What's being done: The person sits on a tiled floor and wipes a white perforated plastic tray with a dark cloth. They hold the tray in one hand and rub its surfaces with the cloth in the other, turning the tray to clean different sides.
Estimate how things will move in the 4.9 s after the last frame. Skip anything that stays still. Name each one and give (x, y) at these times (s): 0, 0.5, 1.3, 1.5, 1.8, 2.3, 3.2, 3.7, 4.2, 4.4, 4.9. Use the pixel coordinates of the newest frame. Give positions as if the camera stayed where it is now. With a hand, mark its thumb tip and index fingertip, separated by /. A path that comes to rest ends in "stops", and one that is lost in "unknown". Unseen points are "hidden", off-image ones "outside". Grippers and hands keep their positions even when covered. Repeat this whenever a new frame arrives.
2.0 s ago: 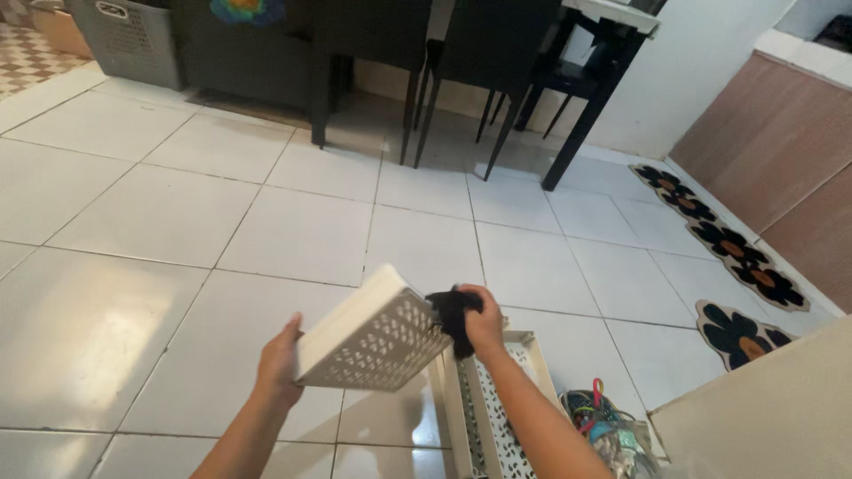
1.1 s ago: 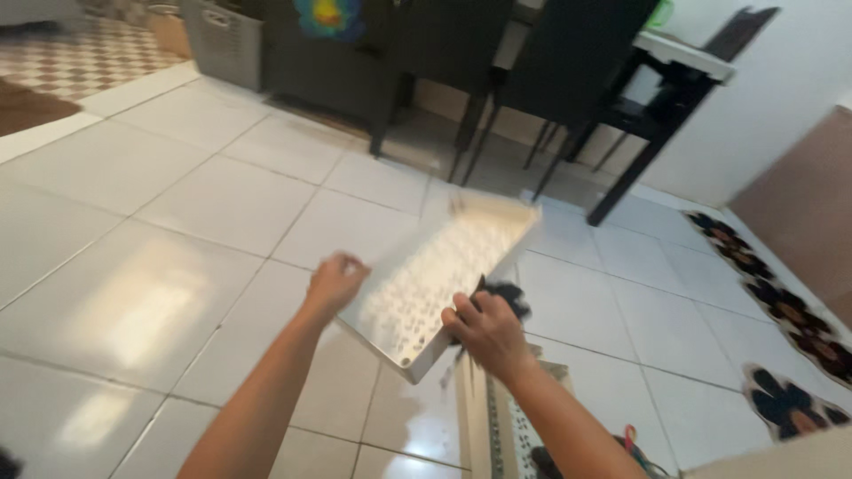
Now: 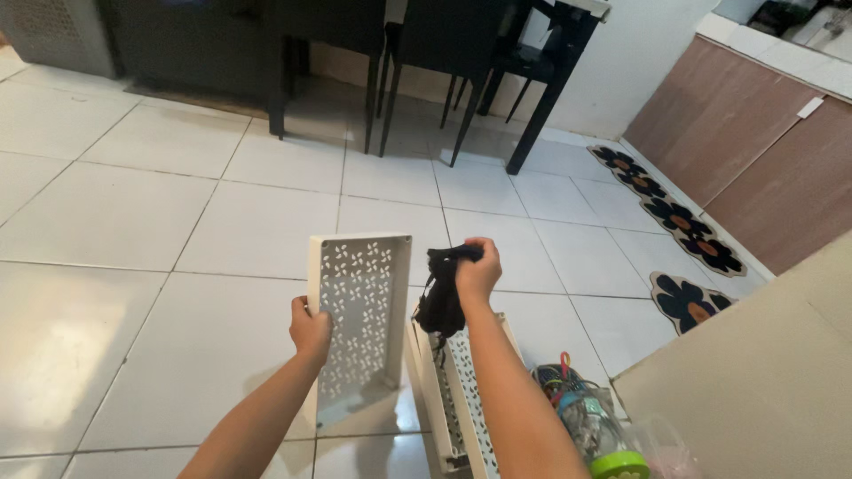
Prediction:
white perforated plastic tray: (359, 326) (352, 319) (388, 351) (390, 364) (391, 364) (394, 368) (385, 341) (403, 362) (400, 344) (400, 368) (344, 321)
black cloth: (443, 289) (394, 324) (391, 326) (412, 279) (387, 320) (407, 289) (399, 334) (425, 292) (387, 322) (424, 295) (375, 378)
left hand: (323, 316)/(313, 301) (307, 276)/(315, 282) (349, 292)/(346, 306) (358, 302)/(353, 320) (351, 303)/(347, 319) (358, 311)/(353, 321) (351, 296)/(344, 305) (384, 322)/(370, 321) (370, 293)/(361, 295) (369, 297)/(365, 301) (290, 270)/(292, 279)
right hand: (467, 253)/(470, 241) (359, 347)/(364, 291) (364, 354)/(340, 331) (397, 299)/(397, 265) (359, 331)/(349, 308) (355, 296)/(358, 263) (362, 362)/(355, 345) (411, 293)/(431, 267) (368, 344)/(358, 322) (372, 305)/(384, 274) (367, 349)/(369, 325)

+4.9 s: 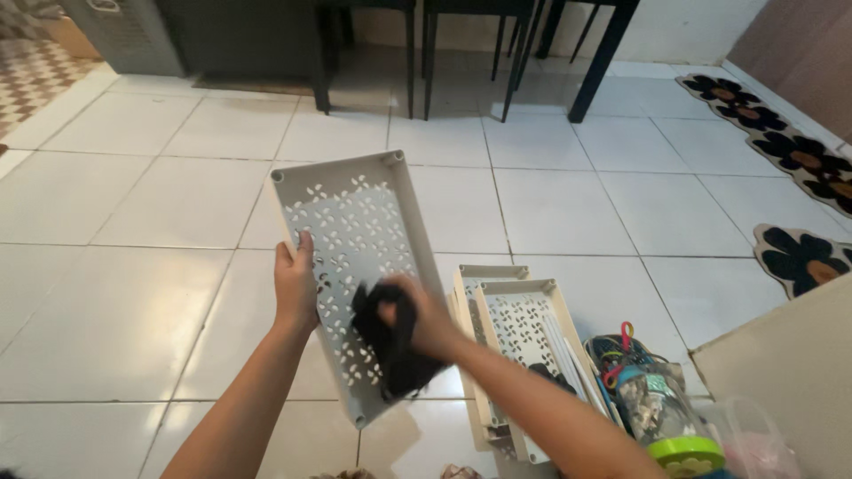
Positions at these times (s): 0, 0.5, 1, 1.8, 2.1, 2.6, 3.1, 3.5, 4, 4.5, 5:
white perforated plastic tray: (363, 282) (408, 318) (415, 333) (393, 290) (371, 286) (363, 298) (385, 303) (387, 311) (418, 312) (411, 299) (397, 307)
black cloth: (393, 339) (382, 352) (382, 293) (409, 260) (371, 317) (441, 281) (459, 254) (437, 255) (381, 297) (392, 289) (430, 270)
left hand: (305, 233)/(311, 241) (348, 253)/(360, 257) (366, 281)/(370, 286) (344, 269)/(343, 265) (318, 260)/(324, 266) (337, 302)/(327, 303) (353, 324)/(341, 306) (359, 321)/(336, 290) (367, 305)/(369, 292) (384, 326)/(367, 305) (379, 330)/(367, 308)
right hand: (384, 311)/(386, 286) (379, 351)/(354, 338) (395, 312)/(381, 266) (408, 285)/(413, 245) (367, 359)/(355, 351) (453, 260)/(464, 267) (462, 256)/(479, 226) (437, 253)/(452, 220) (363, 313)/(351, 289) (371, 332)/(356, 304) (440, 264)/(432, 238)

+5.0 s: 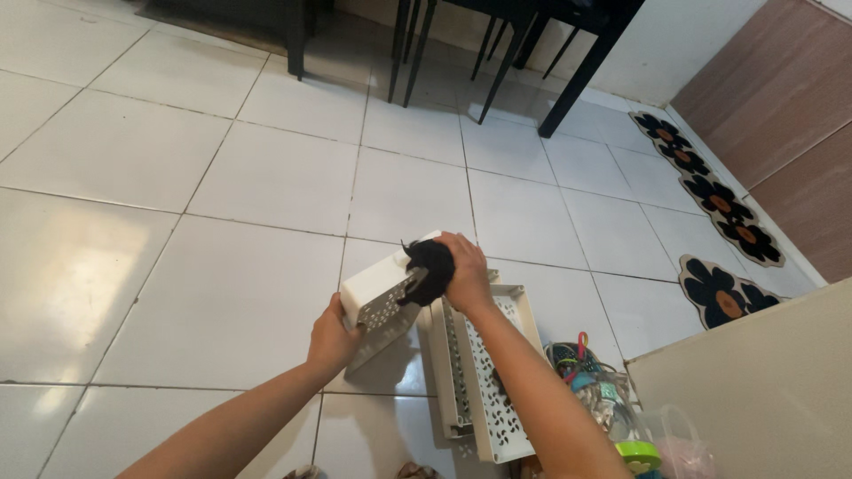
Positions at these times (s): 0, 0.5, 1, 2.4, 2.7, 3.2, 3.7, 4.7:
white perforated plastic tray: (386, 303) (398, 302) (393, 315) (391, 294) (400, 300) (393, 304) (390, 302) (414, 284)
black cloth: (427, 270) (381, 296) (425, 274) (422, 268) (401, 269) (424, 264) (422, 294) (387, 293)
left hand: (362, 325)/(351, 301) (372, 327)/(362, 299) (394, 301)/(375, 250) (370, 307)/(356, 282) (372, 305)/(359, 281) (366, 308)/(358, 279) (363, 307)/(355, 278) (365, 298)/(363, 280)
right hand: (437, 265)/(434, 239) (382, 299)/(372, 271) (437, 269)/(436, 247) (424, 286)/(412, 241) (389, 324)/(367, 278) (413, 289)/(406, 252) (434, 277)/(429, 241) (374, 326)/(362, 293)

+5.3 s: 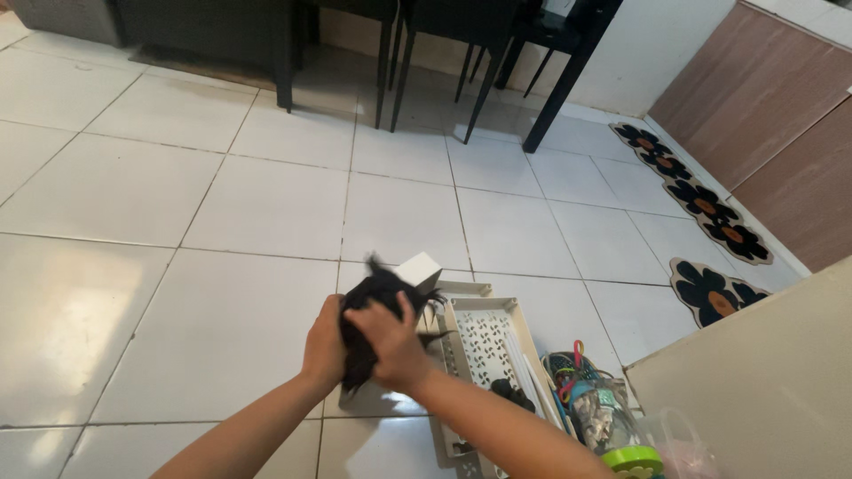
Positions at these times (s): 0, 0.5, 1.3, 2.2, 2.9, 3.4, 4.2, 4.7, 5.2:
white perforated plastic tray: (397, 303) (377, 327) (376, 330) (375, 334) (374, 331) (378, 321) (373, 329) (386, 311) (375, 333)
black cloth: (378, 306) (413, 302) (417, 299) (402, 294) (416, 299) (374, 336) (415, 308) (361, 355) (378, 310)
right hand: (364, 346)/(354, 312) (416, 302)/(411, 269) (419, 300)/(413, 266) (389, 311)/(393, 277) (417, 291)/(415, 268) (388, 309)/(376, 285) (425, 282)/(415, 258) (366, 323)/(353, 300) (378, 313)/(371, 288)

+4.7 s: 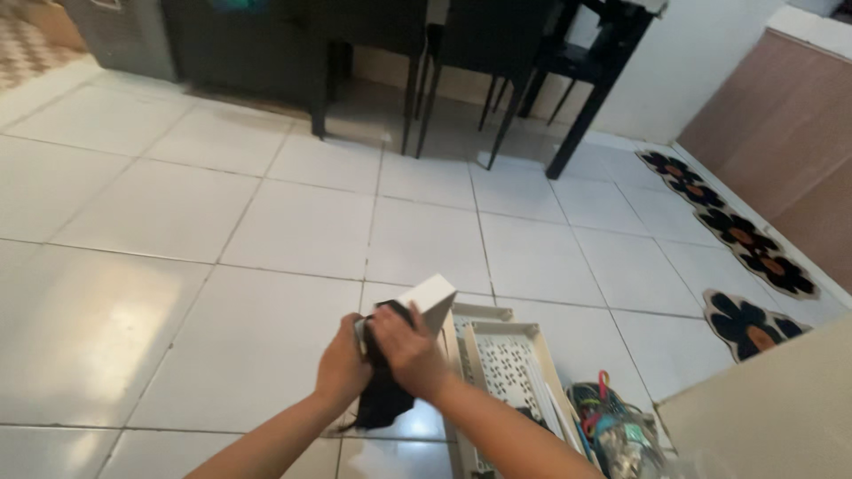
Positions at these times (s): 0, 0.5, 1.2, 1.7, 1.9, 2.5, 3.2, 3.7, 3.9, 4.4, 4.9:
white perforated plastic tray: (407, 330) (397, 352) (392, 350) (389, 352) (389, 353) (394, 347) (391, 351) (408, 335) (391, 353) (409, 338) (393, 355)
black cloth: (382, 373) (400, 328) (415, 318) (427, 339) (419, 320) (434, 324) (421, 346) (378, 378) (407, 360) (392, 354) (422, 312)
right hand: (388, 341)/(376, 318) (400, 332)/(394, 307) (404, 327)/(400, 303) (447, 311)/(429, 284) (416, 319)/(402, 295) (457, 306)/(444, 280) (439, 307)/(426, 283) (379, 355)/(361, 332) (424, 316)/(413, 296) (386, 352)/(369, 329) (418, 323)/(405, 298)

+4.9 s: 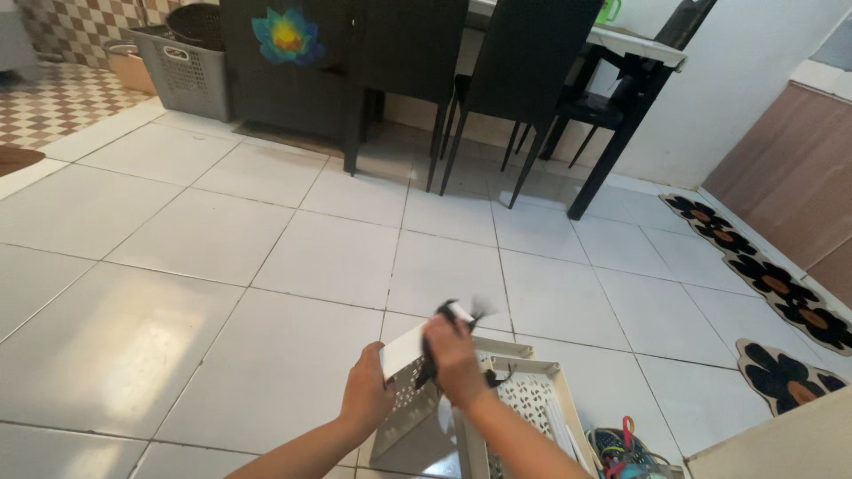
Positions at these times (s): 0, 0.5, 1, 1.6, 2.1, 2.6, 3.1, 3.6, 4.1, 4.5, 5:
white perforated plastic tray: (413, 381) (413, 373) (429, 359) (418, 378) (415, 373) (422, 365) (413, 374) (415, 369) (416, 371) stops
black cloth: (442, 339) (442, 370) (401, 390) (482, 370) (419, 363) (416, 383) (441, 352) (426, 378) (435, 349) (422, 377) (434, 345)
right hand: (438, 350)/(426, 324) (458, 335)/(444, 313) (405, 372)/(386, 349) (498, 333)/(497, 325) (408, 367)/(407, 337) (397, 385)/(390, 350) (435, 362)/(427, 326) (449, 349)/(442, 315) (408, 379)/(403, 342) (447, 345)/(440, 314) (413, 365)/(408, 331)

